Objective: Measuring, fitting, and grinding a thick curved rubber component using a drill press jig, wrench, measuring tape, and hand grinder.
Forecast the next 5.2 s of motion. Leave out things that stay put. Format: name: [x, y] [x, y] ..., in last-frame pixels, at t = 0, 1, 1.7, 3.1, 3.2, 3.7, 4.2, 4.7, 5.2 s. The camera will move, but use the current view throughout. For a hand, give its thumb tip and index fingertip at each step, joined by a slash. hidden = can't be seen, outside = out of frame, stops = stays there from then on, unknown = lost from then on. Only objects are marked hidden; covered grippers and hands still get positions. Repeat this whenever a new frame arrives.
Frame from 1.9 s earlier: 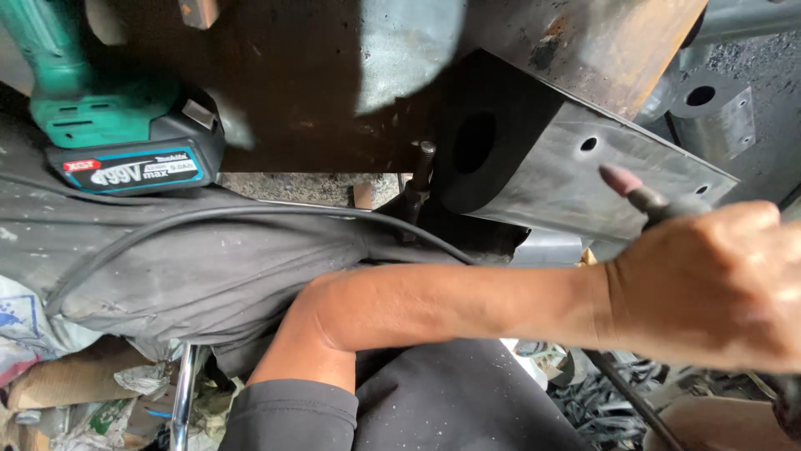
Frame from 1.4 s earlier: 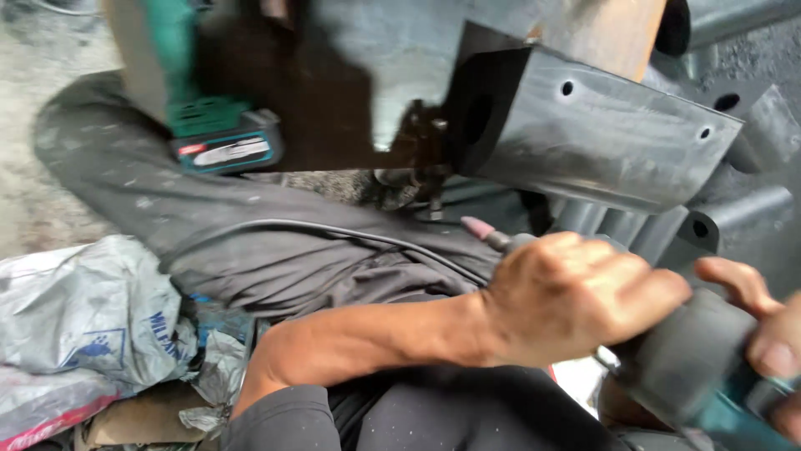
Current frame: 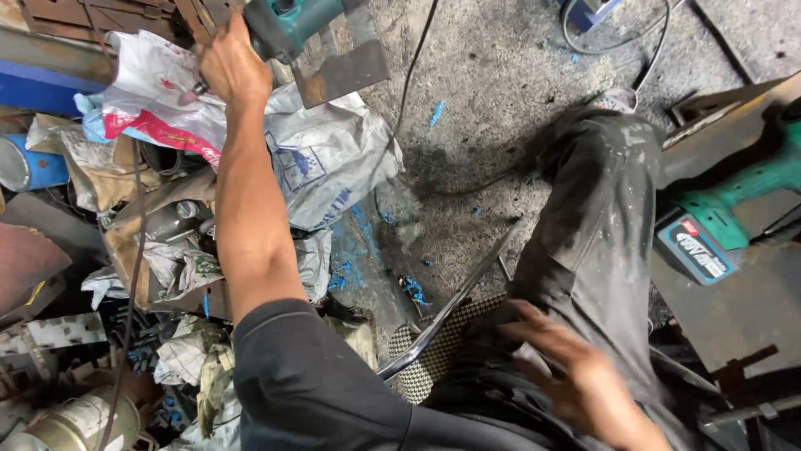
teal corded die grinder: [285, 23] [717, 385] stops
left hand: [248, 58]/[236, 24] [337, 33]/outside outside outside/[798, 441] outside/[799, 443] outside/[774, 437] outside outside outside
right hand: [528, 376]/[510, 330] [639, 373]/[650, 345] outside outside outside outside outside outside outside

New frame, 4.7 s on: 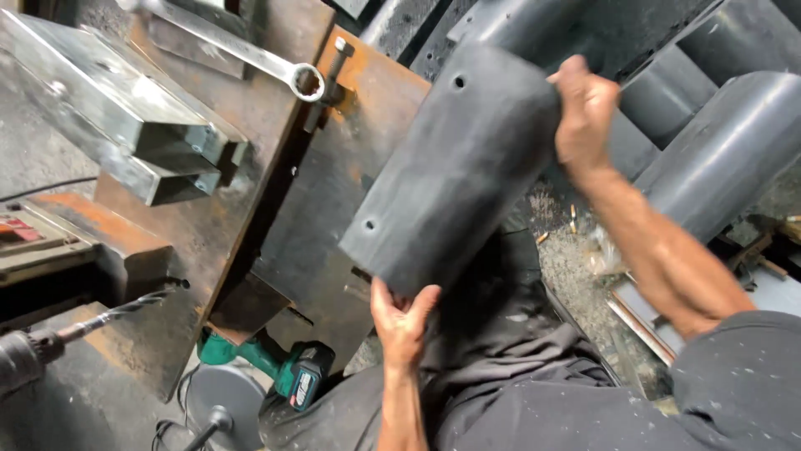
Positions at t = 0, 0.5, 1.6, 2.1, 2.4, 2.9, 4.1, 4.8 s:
thick curved rubber block with drilled holes: [451, 169] outside hidden hidden hidden hidden hidden hidden
green cordless blower: [257, 357] [257, 357] [257, 357] [257, 357] [259, 390] outside [317, 425] outside
left hand: [432, 284]/[397, 256] [452, 133]/[418, 89] [295, 385]/[274, 381] [229, 401]/[225, 410] [242, 393]/[256, 380] outside [334, 431]/[336, 412] outside/[318, 446]
right hand: [575, 67]/[552, 99] outside [480, 179]/[476, 172] [445, 214]/[438, 201] [451, 212]/[444, 203] [449, 210]/[440, 202] [435, 214]/[428, 202] [442, 222]/[431, 210]

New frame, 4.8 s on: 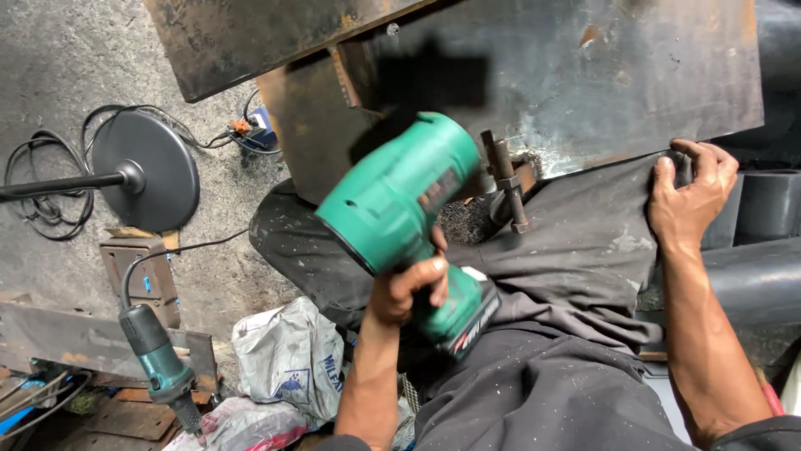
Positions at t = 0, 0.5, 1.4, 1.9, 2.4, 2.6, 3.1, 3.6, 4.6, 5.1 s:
green cordless blower: [407, 238] [276, 228] [407, 82] [437, 101] [452, 106] stops
left hand: [432, 259]/[432, 232] [287, 223]/[309, 201] [293, 32]/[343, 60] [299, 20]/[315, 37] [291, 49]/[287, 61] [304, 48]/[299, 57] [556, 161]/[550, 153] [694, 246]/[691, 236] [685, 242]/[679, 235] [686, 242]/[678, 234]
right hand: [667, 175]/[676, 157] [685, 169]/[692, 150] [734, 189]/[754, 178] [706, 273]/[712, 261] [716, 305]/[729, 296] [690, 280]/[700, 273] [676, 273]/[700, 266] [682, 278]/[687, 268] [680, 284]/[680, 278] [673, 276]/[692, 271]

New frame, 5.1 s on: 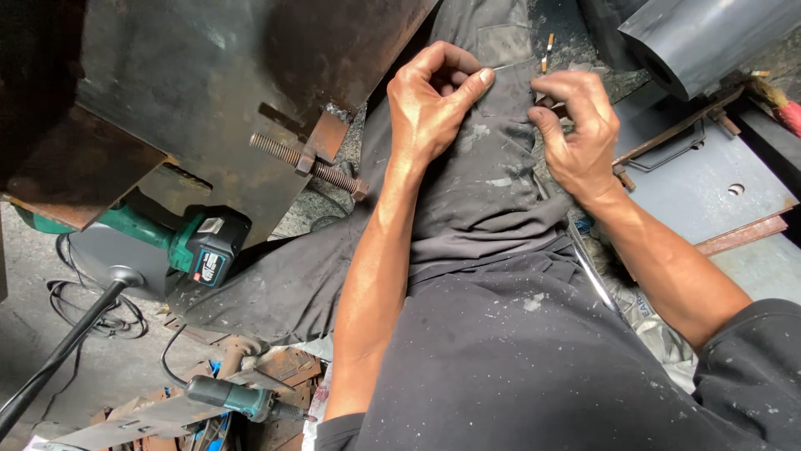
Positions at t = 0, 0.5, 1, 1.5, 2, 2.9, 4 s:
left hand: [490, 73]/[476, 71] [487, 74]/[472, 74] [489, 77]/[472, 76] [483, 78]/[466, 79] [445, 98]/[437, 89] [434, 175]/[412, 149] [428, 170]/[419, 163]
right hand: [525, 106]/[537, 85] [533, 107]/[540, 95] [535, 99]/[539, 85] [528, 102]/[534, 94] [520, 93]/[528, 92] [457, 156]/[451, 134] [444, 163]/[441, 151]

